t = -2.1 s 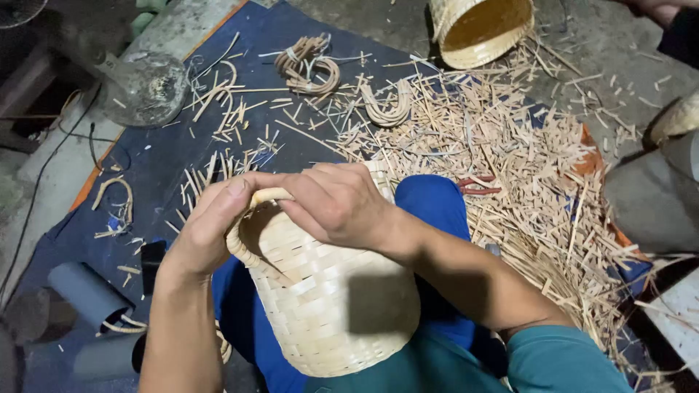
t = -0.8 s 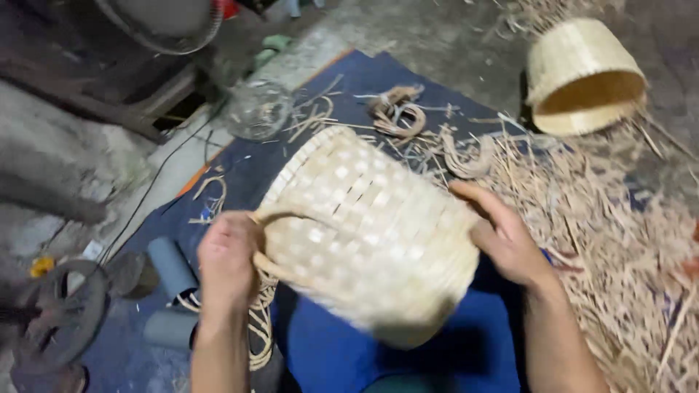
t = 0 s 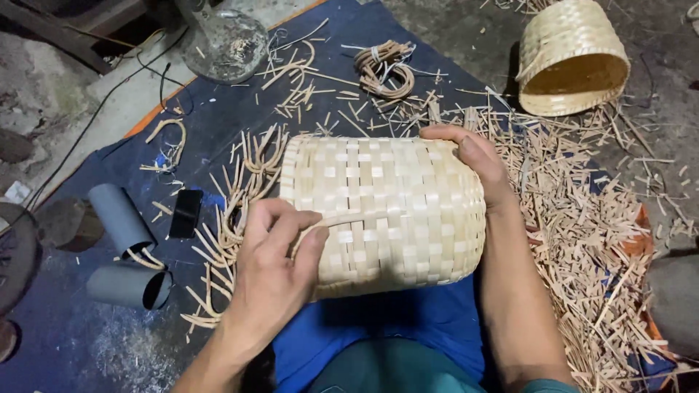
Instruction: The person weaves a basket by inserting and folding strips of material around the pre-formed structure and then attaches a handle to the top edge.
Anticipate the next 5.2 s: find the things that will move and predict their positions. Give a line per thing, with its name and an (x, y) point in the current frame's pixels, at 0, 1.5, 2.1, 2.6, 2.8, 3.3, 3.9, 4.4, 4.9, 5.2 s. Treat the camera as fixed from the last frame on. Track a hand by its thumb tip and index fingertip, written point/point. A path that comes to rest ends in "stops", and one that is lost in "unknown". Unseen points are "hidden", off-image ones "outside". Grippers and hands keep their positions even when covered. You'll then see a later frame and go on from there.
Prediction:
woven bamboo basket with handles: (382, 215) (378, 216) (395, 206) (364, 202) (369, 205) (381, 208) (370, 211) (378, 201) (373, 209) (373, 212)
left hand: (321, 232)/(315, 217) (312, 221)/(306, 219) (327, 270)/(297, 211) (321, 254)/(303, 229) (321, 258)/(311, 238) (338, 274)/(329, 258) (307, 258)/(284, 210) (308, 239)/(311, 214) (301, 243)/(281, 258) (295, 245)/(277, 261)
right hand: (462, 143)/(426, 134) (444, 145)/(414, 138) (465, 135)/(435, 134) (431, 120)/(404, 124) (439, 124)/(411, 126) (450, 134)/(418, 133) (444, 137)/(412, 135) (452, 130)/(416, 129) (450, 137)/(418, 135) (447, 140)/(415, 138)

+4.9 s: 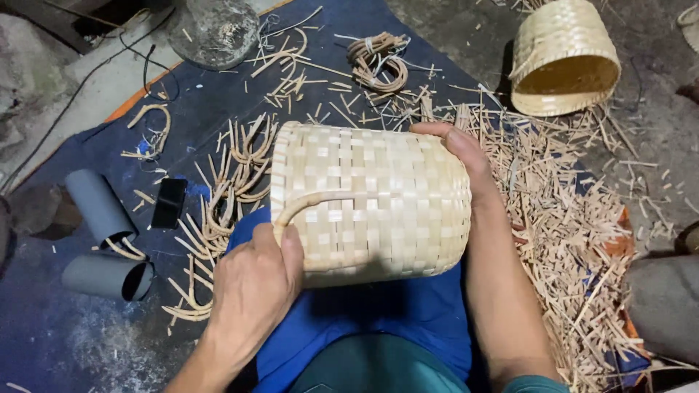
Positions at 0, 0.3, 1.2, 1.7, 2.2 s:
woven bamboo basket with handles: (369, 203) (368, 206) (307, 184) (262, 150) (548, 71)
left hand: (294, 235)/(273, 250) (288, 236)/(268, 252) (202, 199)/(199, 184) (263, 192)/(241, 173) (265, 222)/(237, 194)
right hand: (450, 135)/(417, 131) (447, 137)/(414, 133) (434, 134)/(408, 142) (377, 173)/(362, 176) (602, 168)/(593, 161)

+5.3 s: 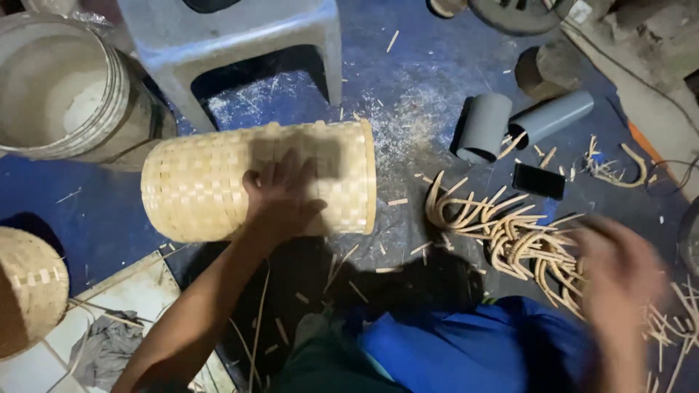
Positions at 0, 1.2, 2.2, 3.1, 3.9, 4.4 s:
woven bamboo basket without handles: (355, 177) (359, 173) (359, 179) (374, 184) outside outside
stack of nested woven baskets: (242, 183) (242, 174) (237, 173) (257, 161) (278, 141) (278, 141)
U-shaped rattan handle: (450, 218) (450, 218) (450, 218) (450, 218) (450, 218) (478, 187)
left hand: (317, 206)/(308, 162) (328, 210)/(315, 168) (331, 202)/(324, 157) (333, 207)/(333, 172) (378, 168)/(367, 137) (450, 212)/(458, 208)

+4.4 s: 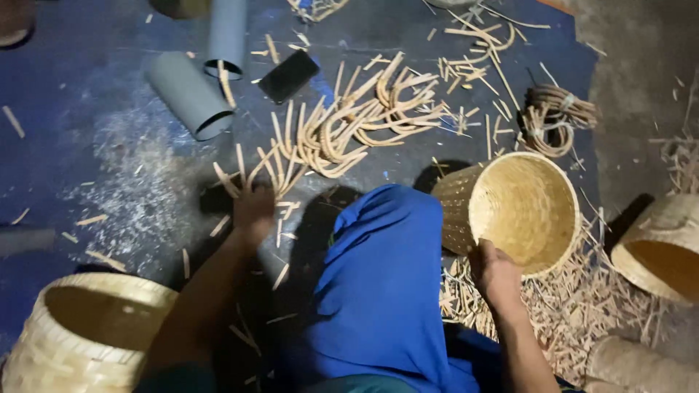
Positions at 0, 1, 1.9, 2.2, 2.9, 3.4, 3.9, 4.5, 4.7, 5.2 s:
woven bamboo basket without handles: (511, 213) (574, 248) (512, 228) (527, 186) (538, 220) (570, 232) (572, 328) (559, 309) (546, 299) (559, 303)
U-shaped rattan handle: (249, 186) (641, 304) (613, 346) (588, 325) (691, 351) (653, 319) outside outside outside outside
left hand: (270, 209)/(271, 198) (523, 294)/(538, 280) (492, 197)/(490, 181) (462, 144)/(475, 141) (467, 158)/(480, 150) (544, 209)/(556, 170) (590, 267)/(593, 241) (488, 294)/(499, 265) (490, 278)/(497, 259) (504, 284)/(525, 264)
right hand: (470, 250)/(479, 242) (525, 265)/(494, 263) (581, 320)/(569, 320) (557, 301)/(549, 310) (596, 298)/(603, 301) (586, 298)/(582, 284) (648, 332)/(644, 328) (618, 340)/(645, 323) (613, 324)/(634, 321) (610, 351)/(652, 375)

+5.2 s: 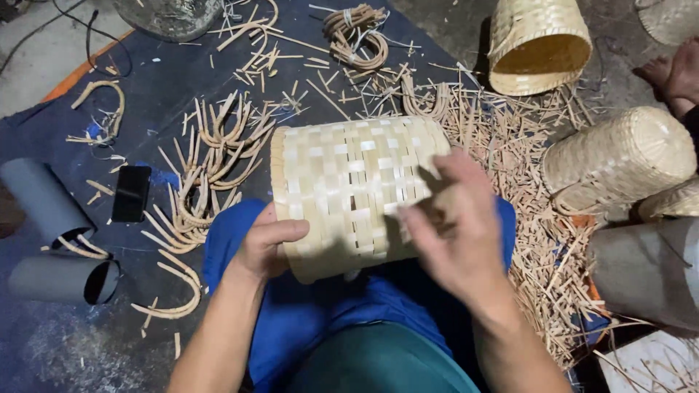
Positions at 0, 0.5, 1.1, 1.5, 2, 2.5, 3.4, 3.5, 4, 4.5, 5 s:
woven bamboo basket without handles: (363, 196) (362, 193) (361, 190) (361, 186) (365, 189) (364, 188) (369, 189) (369, 189) (370, 182) (366, 181) (365, 177)
U-shaped rattan handle: (453, 186) (463, 198) (472, 245) (498, 278) (451, 283) (453, 294) (451, 277) (448, 267) (494, 221) (484, 223) (476, 238)
left hand: (301, 227)/(328, 187) (307, 227)/(340, 186) (305, 229)/(341, 194) (306, 221)/(332, 186) (310, 223)/(335, 191) (308, 227)/(332, 195) (314, 230)/(337, 200) (313, 232)/(336, 199) (318, 195)/(336, 168) (319, 203)/(342, 174) (314, 203)/(338, 174)
right hand: (406, 203)/(436, 196) (359, 225)/(393, 207) (362, 226)/(395, 214) (398, 248)/(408, 254) (367, 267)/(359, 226) (367, 271)/(360, 229) (376, 275)/(362, 235) (374, 275)/(362, 238) (375, 207)/(390, 185) (365, 213)/(387, 192) (377, 232)/(367, 207)

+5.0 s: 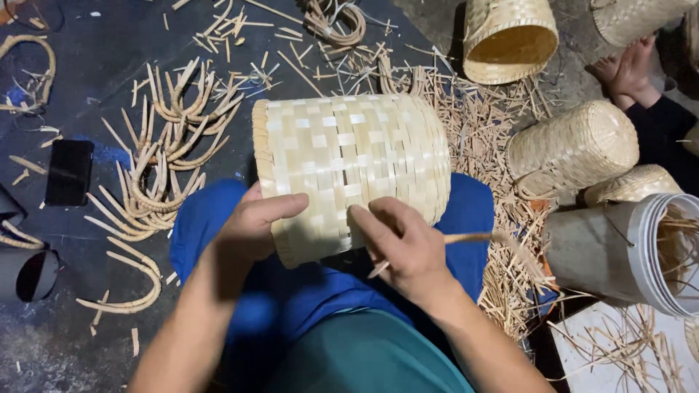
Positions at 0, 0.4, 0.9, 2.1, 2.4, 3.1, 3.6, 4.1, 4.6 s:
U-shaped rattan handle: (464, 238) (453, 249) (445, 230) (448, 239) (444, 236) (449, 233) (440, 223) (416, 237) (412, 239)
left hand: (298, 201)/(321, 170) (293, 207)/(319, 168) (290, 205)/(318, 176) (290, 220)/(312, 184) (293, 219)/(320, 180) (295, 207)/(317, 174) (288, 207)/(319, 188) (284, 196)/(314, 179) (285, 202)/(313, 177)
right hand: (364, 232)/(357, 207) (355, 238)/(346, 209) (344, 220)/(360, 218) (344, 233)/(343, 198) (341, 229)/(344, 193) (348, 229)/(359, 184) (343, 229)/(353, 186) (354, 255)/(342, 226) (354, 256)/(337, 228)

